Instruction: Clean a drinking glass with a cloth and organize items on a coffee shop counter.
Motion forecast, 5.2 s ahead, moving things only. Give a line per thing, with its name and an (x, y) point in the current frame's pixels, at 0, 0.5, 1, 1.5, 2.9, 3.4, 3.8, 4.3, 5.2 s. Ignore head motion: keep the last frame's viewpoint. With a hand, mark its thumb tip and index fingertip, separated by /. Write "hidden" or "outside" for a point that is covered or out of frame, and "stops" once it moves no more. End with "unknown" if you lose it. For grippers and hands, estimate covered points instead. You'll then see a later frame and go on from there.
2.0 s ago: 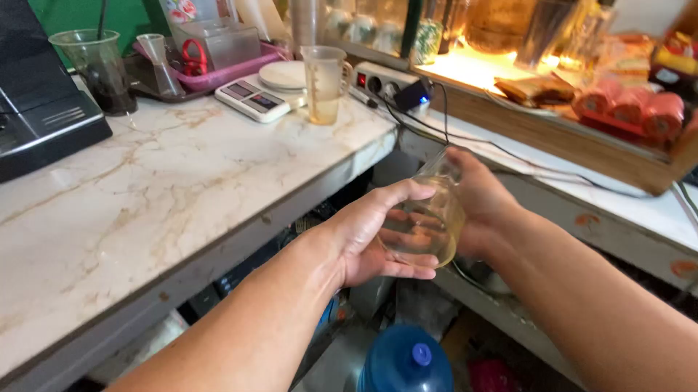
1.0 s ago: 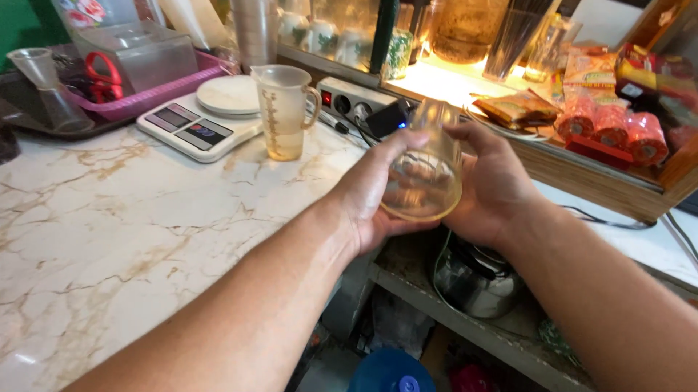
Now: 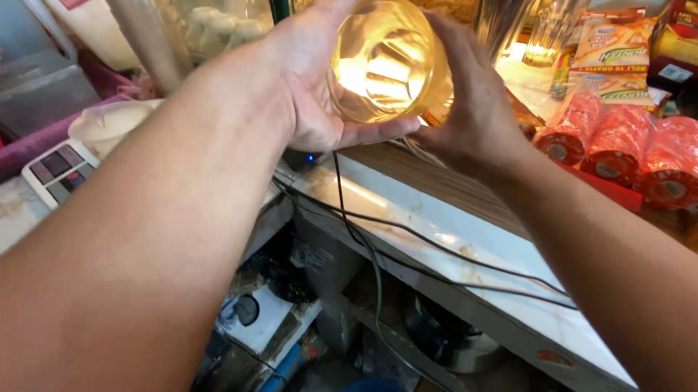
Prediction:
clear flared drinking glass: (387, 63) (168, 164) outside outside (548, 43) (525, 13) (568, 20) (546, 53) (535, 39)
left hand: outside/(421, 46) (195, 183)/(94, 62) outside outside (481, 14)/(509, 61) (567, 25)/(490, 11) (468, 113)/(443, 95) (474, 130)/(450, 116) (418, 119)/(421, 116)
right hand: (399, 120)/(428, 17) (140, 250)/(166, 137) outside outside (492, 56)/outside (480, 83)/(565, 30) (572, 17)/(608, 28) (543, 34)/(595, 30) outside

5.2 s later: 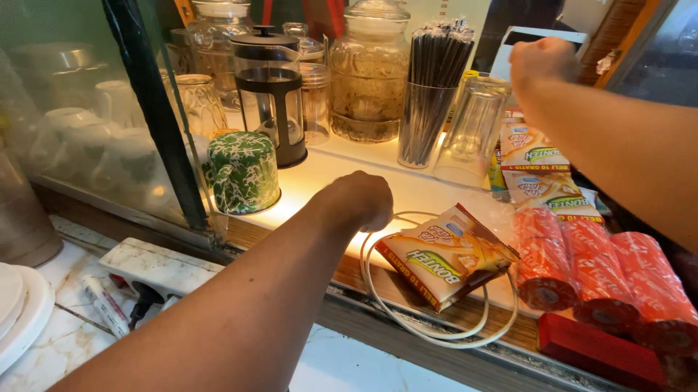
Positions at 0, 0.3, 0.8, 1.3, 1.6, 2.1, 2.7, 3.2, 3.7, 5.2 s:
tall faceted drinking glass: hidden hidden hidden (528, 25) (576, 5) (401, 138) (330, 289) outside hidden hidden
left hand: (378, 214)/(379, 206) (362, 219)/(368, 214) (360, 213)/(367, 212) (374, 194)/(373, 189) (378, 179)/(368, 175) (454, 179)/(411, 123) (360, 306)/(362, 269) unknown
right hand: (517, 55)/(518, 57) (528, 49)/(532, 49) (478, 48)/(484, 50) outside/(569, 2) outside (412, 68)/(464, 35) (332, 191)/(302, 188) unknown

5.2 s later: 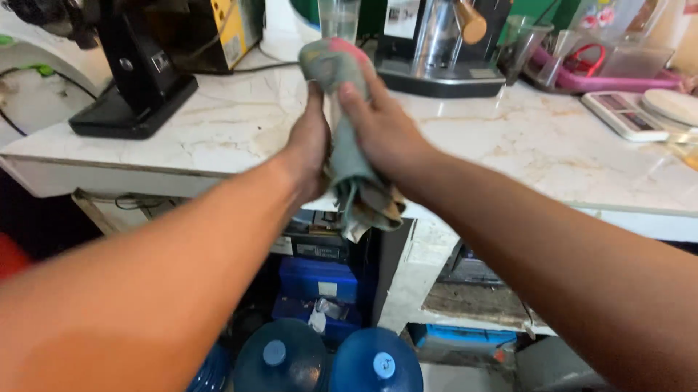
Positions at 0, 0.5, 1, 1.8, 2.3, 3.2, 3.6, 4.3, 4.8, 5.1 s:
tall faceted drinking glass: (329, 125) (344, 114) (327, 128) (295, 153) (279, 146) (267, 136) (279, 132) (306, 124) (278, 133) (288, 126)
grey-green patterned cloth: (351, 147) (360, 170) (319, 219) (327, 196) (308, 192) (303, 189) (311, 192) (315, 221) (315, 226) (324, 235)
left hand: (312, 79)/(368, 98) (322, 95)/(356, 133) (293, 128)/(345, 150) (274, 125)/(350, 171) (247, 103)/(335, 158) (237, 102)/(302, 148) (247, 101)/(322, 138) (282, 101)/(326, 147) (228, 88)/(306, 117) (236, 86)/(292, 116)
right hand: (341, 88)/(360, 54) (372, 111)/(362, 128) (290, 175)/(332, 151) (320, 135)/(324, 142) (312, 128)/(302, 157) (284, 138)/(289, 147) (304, 136)/(298, 143) (317, 134)/(311, 155) (322, 148)/(286, 181) (329, 155)/(308, 180)

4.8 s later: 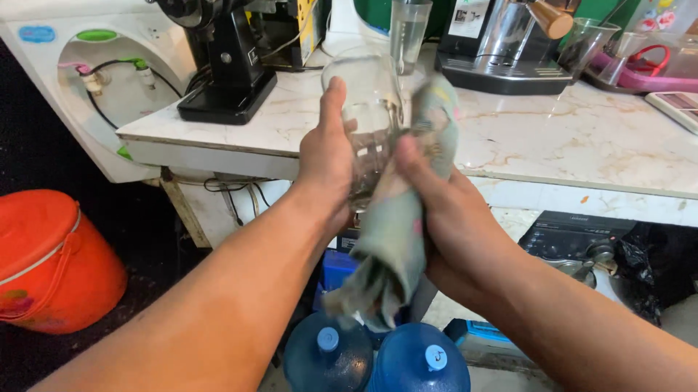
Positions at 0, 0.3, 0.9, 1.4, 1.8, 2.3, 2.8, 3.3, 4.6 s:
tall faceted drinking glass: (366, 122) (374, 117) (371, 116) (357, 83) (369, 94) (372, 98) (354, 103) (348, 83) (371, 126)
grey-green patterned cloth: (401, 207) (407, 217) (385, 236) (420, 174) (407, 231) (438, 182) (413, 217) (433, 170) (395, 236)
left hand: (332, 79)/(390, 109) (343, 77)/(369, 110) (342, 83)/(364, 117) (309, 42)/(364, 71) (331, 67)/(346, 93) (351, 44)/(399, 65) (369, 57)/(388, 79) (384, 52)/(394, 78) (390, 96)/(388, 123)
right hand: (423, 132)/(374, 166) (426, 139)/(394, 165) (417, 155)/(374, 174) (389, 165)/(392, 152) (464, 130)/(382, 131) (465, 144)/(433, 148) (492, 161)/(427, 161) (428, 145)/(422, 131) (424, 145)/(374, 174)

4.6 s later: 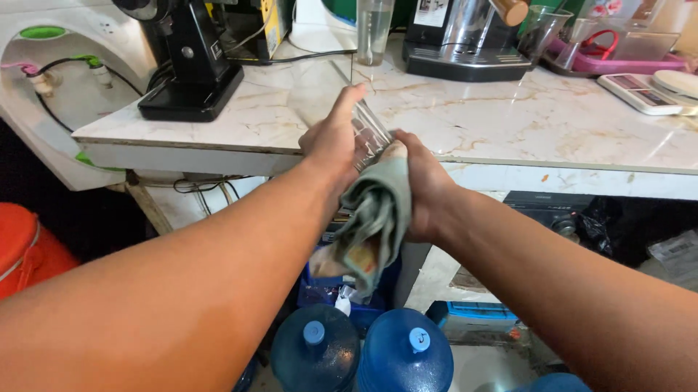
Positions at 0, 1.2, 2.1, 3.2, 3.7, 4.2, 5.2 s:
tall faceted drinking glass: (340, 114) (351, 106) (345, 124) (383, 151) (394, 156) (416, 126) (349, 183)
grey-green patterned cloth: (371, 223) (384, 165) (380, 194) (489, 144) (486, 203) (483, 185) (476, 237)
left hand: (356, 83)/(357, 112) (360, 72)/(397, 110) (356, 90)/(379, 132) (361, 88)/(423, 146) (387, 94)/(437, 154) (368, 108)/(384, 110) (305, 125)/(370, 153)
right hand: (393, 131)/(346, 163) (412, 70)/(354, 104) (392, 113)/(354, 151) (497, 90)/(480, 80) (476, 126)/(439, 168) (475, 129)/(462, 118) (496, 167)/(463, 178)

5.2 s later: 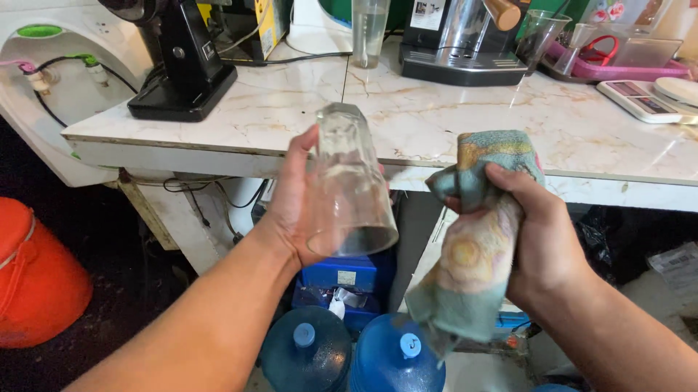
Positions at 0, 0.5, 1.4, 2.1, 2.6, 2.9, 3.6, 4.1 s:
tall faceted drinking glass: (350, 183) (374, 193) (359, 189) (366, 177) (365, 179) (353, 180) (326, 140) (331, 145)
grey-green patterned cloth: (474, 240) (456, 232) (415, 196) (397, 137) (402, 144) (386, 139) (404, 216) (389, 138)
left hand: (308, 125)/(372, 154) (344, 133)/(403, 159) (340, 123)/(388, 158) (341, 110)/(396, 150) (337, 112)/(389, 147) (336, 118)/(378, 158) (266, 119)/(333, 129) (314, 101)/(331, 112)
right hand: (496, 170)/(464, 180) (470, 157)/(433, 170) (382, 131)/(373, 144) (382, 117)/(400, 90) (369, 119)/(373, 110) (366, 120)/(375, 116) (395, 189)/(395, 167) (383, 125)/(378, 73)

